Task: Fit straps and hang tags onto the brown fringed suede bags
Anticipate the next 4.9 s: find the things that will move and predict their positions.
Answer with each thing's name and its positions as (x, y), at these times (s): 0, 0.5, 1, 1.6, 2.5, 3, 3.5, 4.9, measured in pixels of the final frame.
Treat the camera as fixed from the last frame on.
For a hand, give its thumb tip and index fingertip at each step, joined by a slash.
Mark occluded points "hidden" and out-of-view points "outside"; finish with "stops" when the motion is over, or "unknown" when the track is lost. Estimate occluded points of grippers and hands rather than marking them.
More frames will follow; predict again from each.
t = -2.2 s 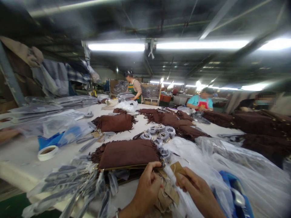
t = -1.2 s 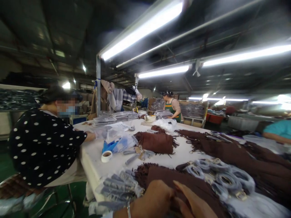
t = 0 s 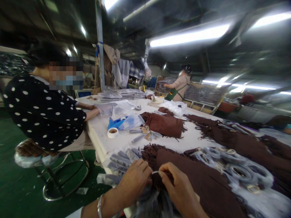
kraft paper hang tag with white string: (196, 197) (196, 199) (197, 198) (193, 197) (191, 196) (191, 196) (191, 195) (188, 190)
left hand: (150, 180)/(150, 177) (149, 176)/(151, 173) (148, 179)/(151, 177) (141, 181)/(144, 182) (150, 186)/(151, 180) (148, 185)/(150, 180) (146, 182)/(149, 181) (152, 164)/(151, 161)
right hand: (163, 173)/(162, 176) (164, 175)/(161, 176) (164, 173)/(163, 176) (159, 177)/(157, 181) (158, 180)/(153, 182) (159, 179)/(155, 183) (158, 177)/(154, 182) (157, 172)/(154, 176)

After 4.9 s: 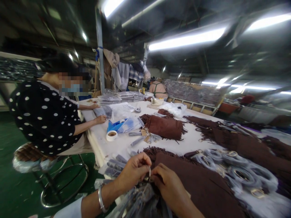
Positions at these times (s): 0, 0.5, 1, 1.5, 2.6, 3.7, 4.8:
kraft paper hang tag with white string: (187, 195) hidden hidden hidden (160, 173) (125, 160) hidden
brown fringed suede bag with gold zipper: (193, 180) (193, 180) (193, 180) (193, 180) (193, 180) (193, 180) (193, 189)
left hand: (150, 167)/(149, 165) (150, 180)/(149, 180) (149, 178)/(148, 181) (150, 181)/(152, 182) (150, 172)/(151, 163) (131, 162)/(131, 165) (150, 188)/(163, 187)
right hand: (155, 176)/(152, 181) (156, 176)/(155, 180) (156, 177)/(153, 182) (160, 178)/(154, 181) (165, 179)/(161, 170) (162, 182)/(157, 167) (165, 208)/(163, 207)

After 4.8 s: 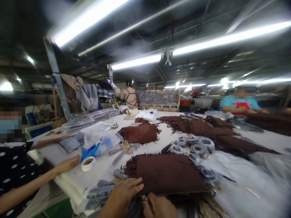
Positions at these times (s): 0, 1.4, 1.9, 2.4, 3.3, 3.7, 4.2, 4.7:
coiled plastic-wrapped strap with gold clasp: hidden (207, 142) (203, 141) (197, 142) (157, 166) stops
left hand: (134, 193)/(145, 184) (148, 183)/(161, 175) unknown
right hand: (149, 202)/(148, 203) (216, 165)/(215, 165) (200, 147)/(203, 146) (200, 137)/(202, 138) (234, 209)/(226, 209) outside outside outside

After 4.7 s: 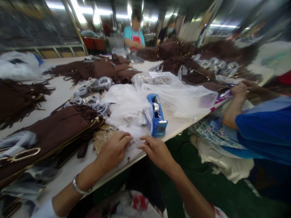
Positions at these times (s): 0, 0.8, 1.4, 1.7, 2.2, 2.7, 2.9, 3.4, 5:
thin clear plastic fastener: (135, 142) (169, 148) (152, 141) (125, 151) (84, 162) (31, 176) (24, 173) hidden hidden
left hand: (127, 143)/(133, 139) (178, 166)/(176, 181) (129, 148)/(136, 151) (108, 151)/(120, 154) unknown
right hand: (141, 145)/(141, 141) (172, 131)/(165, 134) (179, 125)/(173, 125) (138, 147)/(135, 144) unknown

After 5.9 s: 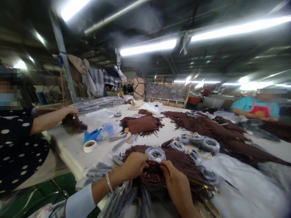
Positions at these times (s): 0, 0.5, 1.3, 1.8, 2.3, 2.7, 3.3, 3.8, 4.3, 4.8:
brown fringed suede bag with gold zipper: (169, 165) (171, 163) (174, 162) (173, 159) (170, 159) (168, 158) (169, 158) (169, 159) (169, 157) (169, 156)
left hand: (146, 166)/(147, 167) (146, 164)/(148, 163) (146, 169)/(154, 166) (147, 167)/(152, 162) (145, 166)/(150, 161) (145, 166)/(149, 161) (144, 169)/(151, 165) stops
right hand: (164, 167)/(161, 167) (160, 169)/(156, 173) (161, 171)/(157, 174) (158, 169)/(155, 172) (159, 171)/(154, 171) (157, 171)/(152, 170) (156, 168)/(153, 170) (157, 171)/(153, 173) (155, 167)/(152, 170) (158, 168)/(153, 169)

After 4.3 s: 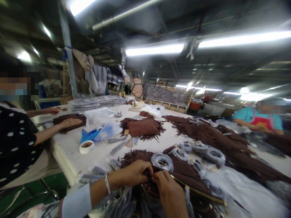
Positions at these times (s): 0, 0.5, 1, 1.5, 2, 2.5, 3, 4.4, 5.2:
brown fringed suede bag with gold zipper: (176, 170) (176, 169) (176, 170) (177, 172) (176, 171) (176, 170) (175, 170) (178, 176) (178, 179)
left hand: (145, 181)/(153, 178) (144, 181)/(154, 177) (142, 180)/(154, 180) (147, 182)/(154, 181) (144, 183)/(153, 178) (142, 181)/(153, 177) (139, 182)/(153, 177) (151, 175)/(147, 174) (160, 170)/(169, 166)

